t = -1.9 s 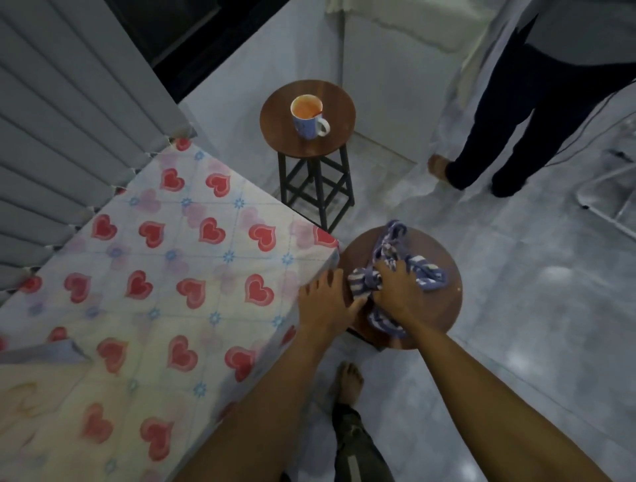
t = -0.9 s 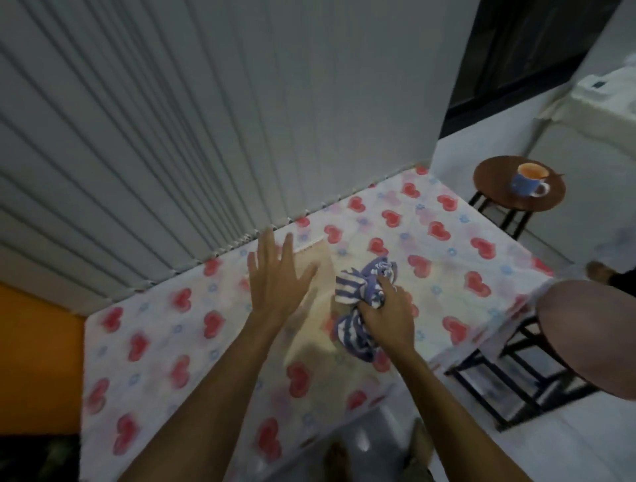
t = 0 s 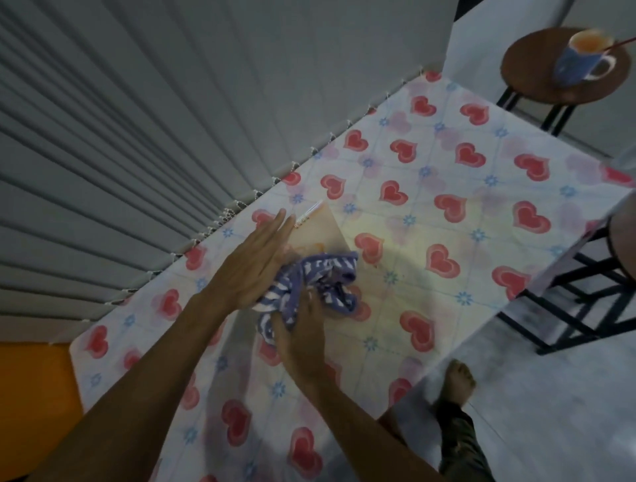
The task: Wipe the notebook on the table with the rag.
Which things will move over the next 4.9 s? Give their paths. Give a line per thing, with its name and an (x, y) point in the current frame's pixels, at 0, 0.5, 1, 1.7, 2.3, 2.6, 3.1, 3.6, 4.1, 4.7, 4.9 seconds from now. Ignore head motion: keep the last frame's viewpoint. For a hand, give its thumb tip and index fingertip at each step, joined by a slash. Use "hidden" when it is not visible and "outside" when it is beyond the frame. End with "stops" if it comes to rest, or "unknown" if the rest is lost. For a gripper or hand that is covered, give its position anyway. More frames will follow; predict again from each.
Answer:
blue and white striped rag: (306, 288) (333, 253) (336, 258) (333, 269) (304, 303) (329, 297) (316, 245) (330, 231) (300, 228) (297, 256) (319, 213)
beige spiral notebook: (303, 248) (303, 248) (303, 248) (303, 248) (301, 251) (294, 247) (287, 223) (287, 247) (286, 243) (300, 238) (293, 251)
left hand: (285, 247)/(290, 216) (300, 262)/(290, 217) (290, 248)/(291, 217) (281, 235)/(295, 216) (271, 237)/(275, 219) (261, 227)/(270, 236) (252, 215)/(263, 232) (247, 235)/(266, 242) (248, 235)/(267, 250) (255, 224)/(267, 246) (254, 227)/(268, 245)
right hand: (274, 308)/(297, 275) (309, 252)/(329, 246) (318, 262)/(338, 247) (318, 276)/(337, 250) (296, 309)/(307, 276) (321, 302)/(335, 268) (304, 247)/(322, 227) (320, 232)/(326, 206) (292, 253)/(290, 224) (292, 297)/(277, 262) (312, 219)/(306, 192)

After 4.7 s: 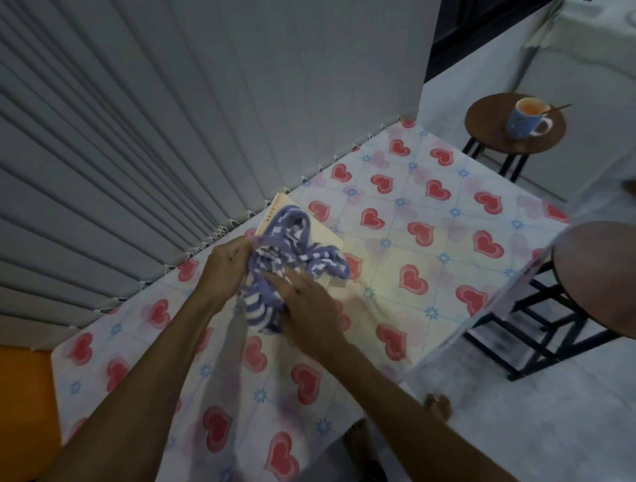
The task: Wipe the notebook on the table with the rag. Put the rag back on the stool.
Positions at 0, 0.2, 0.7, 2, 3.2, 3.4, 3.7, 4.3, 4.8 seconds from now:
blue and white striped rag: (286, 262) (306, 229) (299, 260) (346, 253) outside outside outside outside outside
beige spiral notebook: (289, 252) (282, 264) (277, 241) (282, 270) hidden hidden hidden hidden (279, 274)
left hand: (252, 235)/(261, 255) (251, 237)/(262, 253) (243, 229)/(248, 248) (277, 260)/(264, 243) outside outside outside/(632, 241) (634, 273)/(613, 241) (435, 270)/(403, 248)
right hand: (280, 299)/(268, 268) (301, 234)/(297, 211) (303, 289)/(295, 261) (348, 256)/(349, 242) outside outside outside outside (436, 242)/(437, 211)

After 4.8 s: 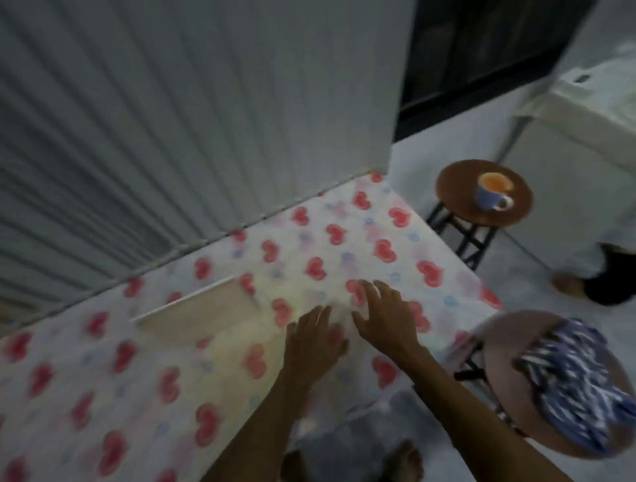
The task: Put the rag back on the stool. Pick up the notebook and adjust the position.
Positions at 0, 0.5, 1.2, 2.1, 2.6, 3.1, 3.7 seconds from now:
beige spiral notebook: (197, 315) (197, 315) (192, 314) (190, 249) (196, 245) stops
left hand: (345, 340)/(326, 309) (181, 343)/(144, 339) (164, 327)/(152, 316) (163, 259)/(150, 246) (179, 259)/(161, 248) (186, 262)/(163, 251) (184, 268)/(141, 259)
right hand: (351, 313)/(362, 281) (235, 311)/(239, 292) (229, 310)/(232, 285) (224, 250)/(225, 218) (226, 251)/(233, 221) (227, 257)/(232, 223) (221, 258)/(233, 225)

